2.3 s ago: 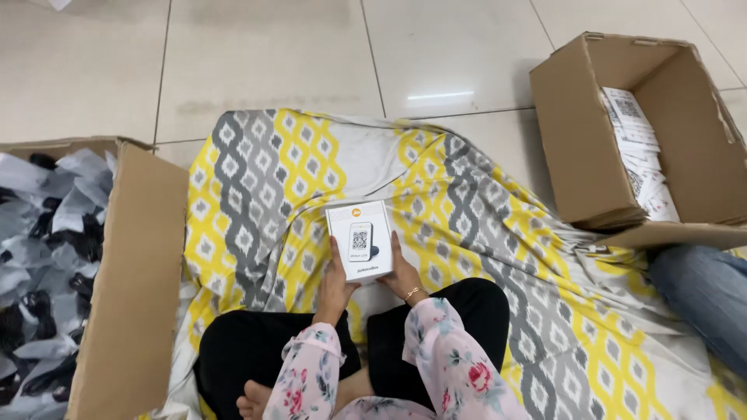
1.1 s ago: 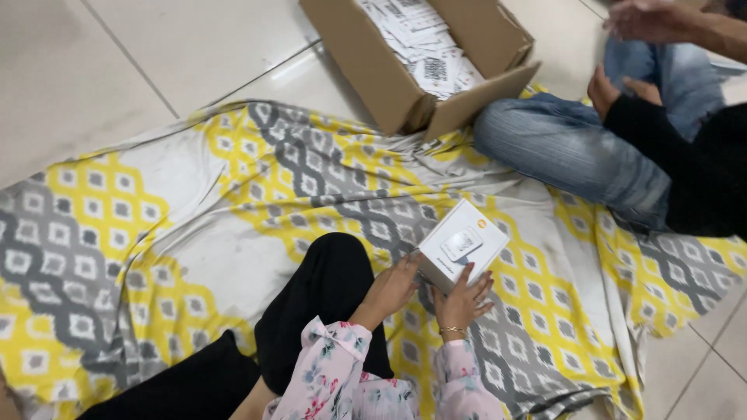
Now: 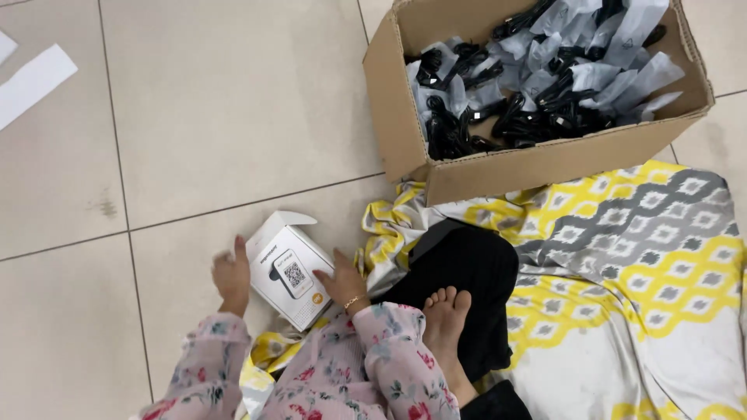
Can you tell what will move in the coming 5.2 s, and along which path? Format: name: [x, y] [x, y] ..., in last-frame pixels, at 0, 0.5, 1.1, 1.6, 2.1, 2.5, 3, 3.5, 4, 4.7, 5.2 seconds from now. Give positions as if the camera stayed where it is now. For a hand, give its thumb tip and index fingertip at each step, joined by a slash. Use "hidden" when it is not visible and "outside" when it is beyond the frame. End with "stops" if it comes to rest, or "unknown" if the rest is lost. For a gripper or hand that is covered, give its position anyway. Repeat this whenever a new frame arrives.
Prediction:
white product box with QR picture: [291, 274] [330, 219] outside outside [629, 409] [590, 406] [597, 408] [582, 396] [582, 389] [591, 405] [602, 419]
left hand: [242, 237]/[228, 254] [276, 210]/[252, 175] [515, 397]/[517, 393] [570, 396]/[570, 419] [579, 409]/outside [540, 417]/outside outside [560, 388]/[604, 391] [537, 378]/[543, 375] [595, 358]/[602, 342] [494, 155]/[501, 137]
right hand: [314, 272]/[337, 248] [341, 263]/[371, 214] [560, 342]/[577, 341] outside [534, 403]/[547, 403] [532, 382]/[543, 380] [521, 379]/[544, 377] [504, 371]/[526, 375] [503, 391]/[538, 392] [563, 392]/[566, 382] [508, 210]/[523, 183]

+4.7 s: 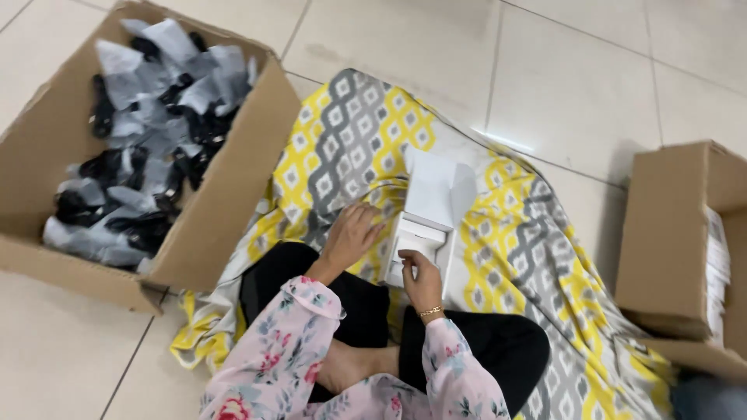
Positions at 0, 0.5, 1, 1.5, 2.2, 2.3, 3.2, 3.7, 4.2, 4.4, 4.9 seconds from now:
coiled black cable: hidden hidden hidden hidden [402, 239] [424, 243] [432, 240] stops
small item in frosted plastic bag: hidden hidden hidden hidden [438, 285] [454, 293] [449, 275] [431, 278] [426, 247] [422, 247] [423, 242]
left hand: [382, 225]/[376, 212] [212, 170]/[201, 154] [184, 164]/[161, 156] [166, 185]/[153, 177] [426, 236]/[408, 210] [458, 246]/[450, 222] [438, 283]/[452, 268] [416, 295]/[442, 260] [428, 254]/[416, 242] [418, 259]/[416, 240] [417, 248]/[417, 225]
right hand: [405, 261]/[402, 253] [244, 198]/[228, 172] [250, 201]/[256, 197] [241, 207]/[242, 201] [444, 276]/[438, 268] [461, 284]/[455, 274] [482, 278]/[440, 267] [413, 286]/[411, 278] [408, 283]/[450, 250] stops

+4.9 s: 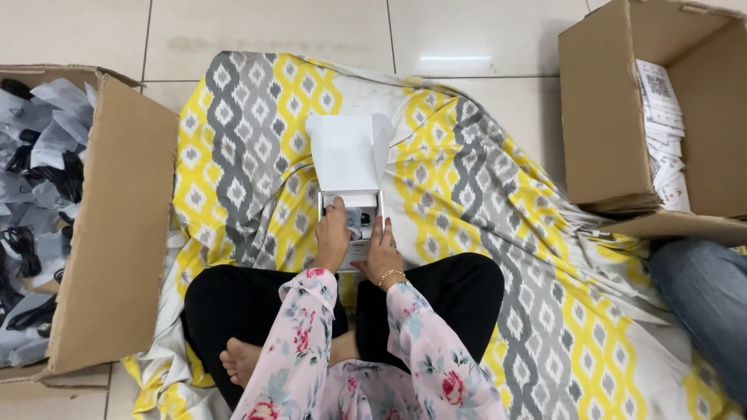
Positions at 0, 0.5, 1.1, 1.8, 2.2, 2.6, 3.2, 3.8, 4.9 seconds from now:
white product box with QR picture: [351, 226] [349, 224] [351, 220] [353, 221] [356, 224] [359, 216] [355, 210] [352, 218] [661, 396]
left hand: [350, 229]/[340, 207] [350, 238]/[349, 234] [355, 237]/[360, 208] [335, 176]/[317, 160] [338, 240]/[336, 230] [337, 241]/[339, 232] [347, 207]/[322, 193] [355, 263]/[317, 236] [514, 384]/[574, 357]
right hand: [352, 265]/[382, 216] [354, 256]/[388, 215] [352, 260]/[384, 211] [354, 259]/[387, 212] [380, 230]/[382, 227] [381, 227]/[383, 224] [380, 197]/[392, 182] [372, 242]/[393, 229] [530, 390]/[588, 389]

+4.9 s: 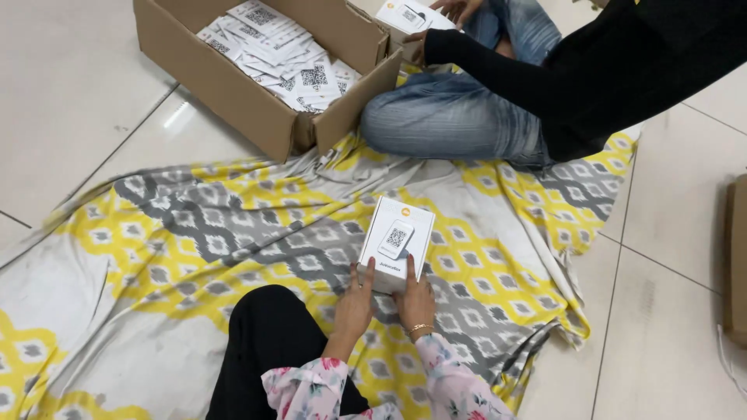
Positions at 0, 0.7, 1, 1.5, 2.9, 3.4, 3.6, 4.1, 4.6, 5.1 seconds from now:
white product box with QR picture: [394, 243] hidden hidden hidden outside outside outside outside hidden hidden
white product box with QR picture: hidden hidden hidden outside [204, 354] [194, 354] [189, 350] [152, 380] [153, 388] [167, 386]
left hand: [375, 309]/[374, 254] [61, 415]/outside outside outside [210, 389]/[215, 377] [195, 403]/[199, 396] [199, 402]/[200, 403] outside/[182, 401] outside/[171, 409] [23, 379]/[8, 368]
right hand: [395, 294]/[414, 252] [191, 358]/[190, 305] outside outside [221, 367]/[228, 367] [224, 369]/[230, 365] [221, 362]/[236, 369] [219, 398]/[222, 382] [222, 408]/[198, 384] [236, 396]/[197, 368]

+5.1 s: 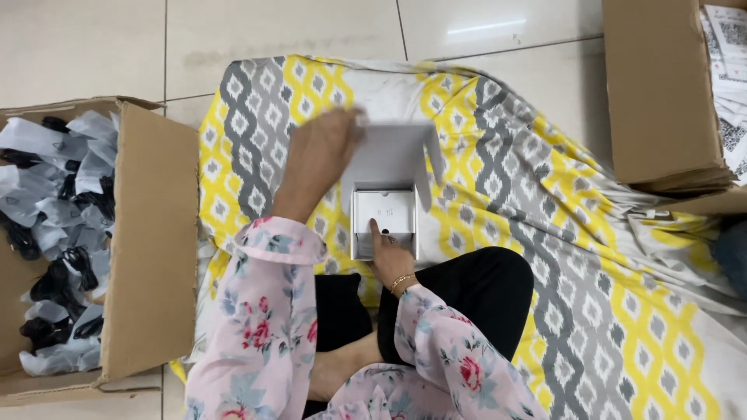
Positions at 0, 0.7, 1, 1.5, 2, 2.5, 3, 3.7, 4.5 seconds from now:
white product box with QR picture: [384, 219] [381, 223] [381, 220] [385, 217] [394, 204] stops
left hand: [361, 132]/[359, 118] [387, 233]/[389, 196] [382, 243]/[381, 238] [404, 243]/[386, 227] [174, 255]/[176, 252] [134, 250]/[119, 247] [137, 251]/[126, 250] [164, 248]/[137, 249] [352, 268]/[342, 253]
right hand: [372, 264]/[375, 222] [357, 274]/[371, 244] [356, 271]/[370, 261] [363, 275]/[378, 270] [320, 249]/[315, 245] [142, 306]/[165, 282] [187, 283]/[190, 271] [119, 291]/[131, 279] [376, 252]/[365, 249]

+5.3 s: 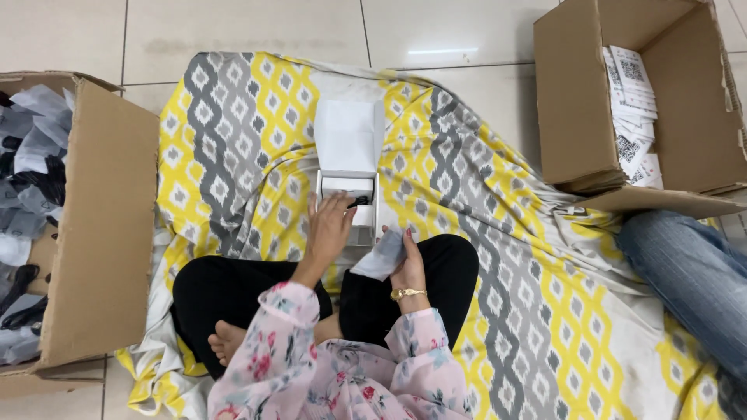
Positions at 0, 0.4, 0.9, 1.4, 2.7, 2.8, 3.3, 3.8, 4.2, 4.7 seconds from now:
white product box with QR picture: [347, 204] [347, 204] [347, 204] [347, 204] [347, 204] [347, 204] [359, 218] [357, 217] [357, 219] [353, 214]
small item in frosted plastic bag: [381, 255] [352, 250] [361, 265] [352, 251] [368, 243] [363, 249] [346, 230] [358, 223] [358, 216] [353, 213]
left hand: [353, 210]/[350, 201] [360, 259]/[352, 235] [356, 283]/[352, 250] [342, 272]/[343, 235] [355, 272]/[341, 233] [351, 282]/[356, 235] [350, 247]/[343, 213] [357, 235]/[356, 212] [359, 227]/[350, 204] [350, 231]/[349, 230]
right hand: [410, 232]/[399, 223] [367, 235]/[355, 230] [368, 255]/[359, 251] [361, 265]/[364, 242] [363, 247]/[367, 230] [356, 259]/[362, 237] [364, 249]/[391, 213] [350, 259]/[377, 220] [354, 259]/[378, 221] [346, 255]/[391, 211]

